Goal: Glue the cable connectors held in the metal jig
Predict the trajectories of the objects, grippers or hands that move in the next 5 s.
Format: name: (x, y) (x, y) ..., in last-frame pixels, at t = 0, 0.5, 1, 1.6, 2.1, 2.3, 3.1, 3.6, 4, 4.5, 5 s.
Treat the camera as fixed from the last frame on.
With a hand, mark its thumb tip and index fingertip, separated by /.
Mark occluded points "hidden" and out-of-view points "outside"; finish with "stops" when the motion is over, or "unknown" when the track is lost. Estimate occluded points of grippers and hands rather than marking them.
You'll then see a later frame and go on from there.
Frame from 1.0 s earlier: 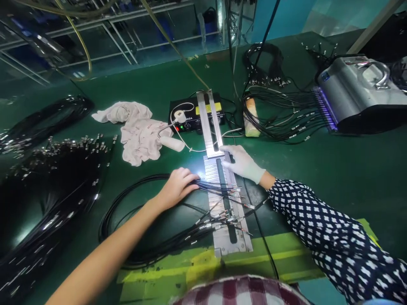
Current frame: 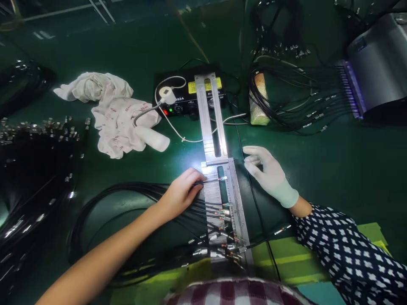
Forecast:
bundle of black cables: (137, 227) (140, 222) (144, 219) (143, 225) (142, 230) (142, 228) (144, 221) (149, 219) (143, 225) (142, 226) (140, 223)
left hand: (200, 183)/(204, 182) (194, 177)/(208, 174) (195, 180)/(210, 175) (212, 177)/(223, 171) (202, 205)/(203, 204) (199, 189)/(201, 190) (197, 182)/(209, 179) (199, 184)/(210, 179) (195, 190)/(207, 181) (195, 189)/(207, 185) (199, 189)/(212, 183)
right hand: (247, 162)/(243, 151) (245, 163)/(240, 157) (242, 173)/(230, 170) (238, 172)/(228, 170) (238, 171)/(228, 170) (238, 171)/(229, 170) (237, 171)/(229, 170) (237, 172)/(229, 171) (245, 176)/(226, 177) (243, 176)/(232, 173) (242, 176)/(232, 173)

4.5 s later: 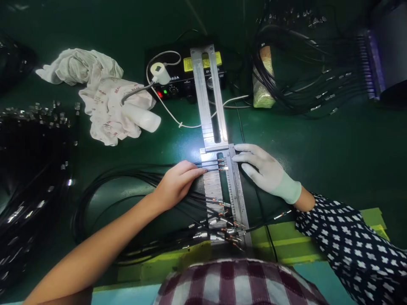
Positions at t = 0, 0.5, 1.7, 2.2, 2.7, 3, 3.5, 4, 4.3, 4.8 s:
left hand: (194, 176)/(206, 172) (198, 176)/(211, 170) (206, 178)/(211, 174) (206, 179)/(213, 175) (200, 193)/(209, 181) (198, 195)/(204, 195) (196, 184)/(208, 178) (197, 185)/(210, 178) (198, 193)/(209, 182) (206, 197)/(213, 193)
right hand: (244, 163)/(232, 160) (243, 163)/(232, 160) (243, 168)/(234, 164) (243, 168)/(234, 164) (243, 173)/(235, 168) stops

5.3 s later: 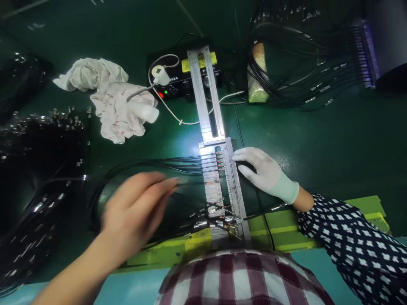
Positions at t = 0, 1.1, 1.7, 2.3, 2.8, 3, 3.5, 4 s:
bundle of black cables: (146, 202) (149, 199) (143, 208) (136, 211) (141, 207) (142, 205) (141, 202) (144, 199)
slotted metal jig: (216, 147) (216, 147) (215, 143) (213, 139) stops
left hand: (157, 209)/(167, 195) (192, 185)/(203, 175) (200, 197)/(201, 196) (209, 186)/(212, 178) (189, 177)/(189, 177) (181, 178)/(183, 173) (193, 175)/(207, 170) (197, 176)/(208, 170)
right hand: (240, 165)/(232, 160) (240, 165)/(232, 160) (225, 149)/(220, 135) (254, 238)/(237, 237) (224, 180)/(227, 179) (225, 182)/(220, 173) (237, 151)/(230, 144) (236, 151)/(230, 147)

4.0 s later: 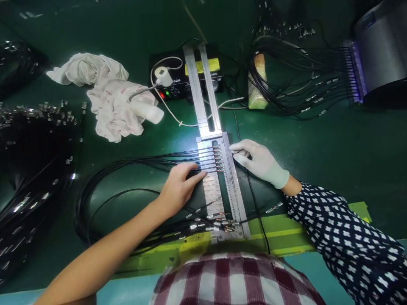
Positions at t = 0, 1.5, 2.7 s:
bundle of black cables: (140, 200) (143, 201) (136, 221)
right hand: (236, 155)/(229, 150) (241, 166)/(233, 164) (225, 175)/(221, 162)

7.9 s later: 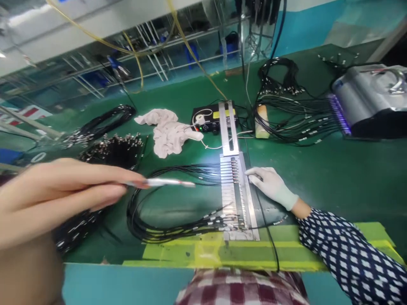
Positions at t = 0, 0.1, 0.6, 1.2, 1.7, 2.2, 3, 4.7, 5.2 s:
single black cable: (124, 188) (146, 199) (150, 204) (162, 195) (169, 189) (168, 192) (173, 191) hidden hidden
left hand: (143, 198)/(152, 185) (180, 209)/(187, 208) (218, 190)/(220, 191) (218, 190)/(228, 187) (217, 190)/(227, 187) (215, 191)/(224, 187) (215, 191)/(228, 186) (182, 233)/(185, 233) (161, 238)/(166, 233)
right hand: (250, 177)/(245, 176) (251, 178)/(245, 176) (255, 180)/(249, 179) (255, 180)/(249, 180) (254, 179)/(249, 180) (254, 179)/(249, 180) (254, 179)/(249, 180) (245, 202)/(242, 204) (250, 175)/(250, 177)

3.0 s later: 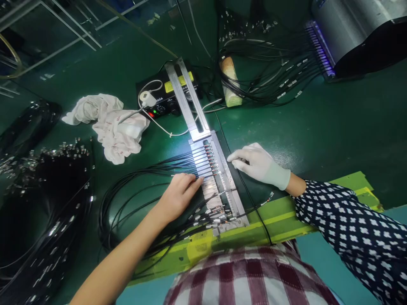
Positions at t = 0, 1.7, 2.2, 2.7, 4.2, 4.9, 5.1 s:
bundle of black cables: (151, 203) (148, 212) (146, 214) (146, 214) (145, 210) (149, 201) (150, 200)
left hand: (192, 187)/(205, 178) (165, 246)/(171, 240) (140, 262)/(148, 249) (76, 240)/(63, 253) (194, 202)/(200, 198) (192, 188)/(203, 179) (195, 188)/(205, 180)
right hand: (234, 160)/(229, 162) (225, 196)/(224, 194) (224, 164)/(226, 163) (229, 159)/(236, 167) (215, 197)/(208, 189) (234, 159)/(230, 157) (234, 159)/(229, 157)

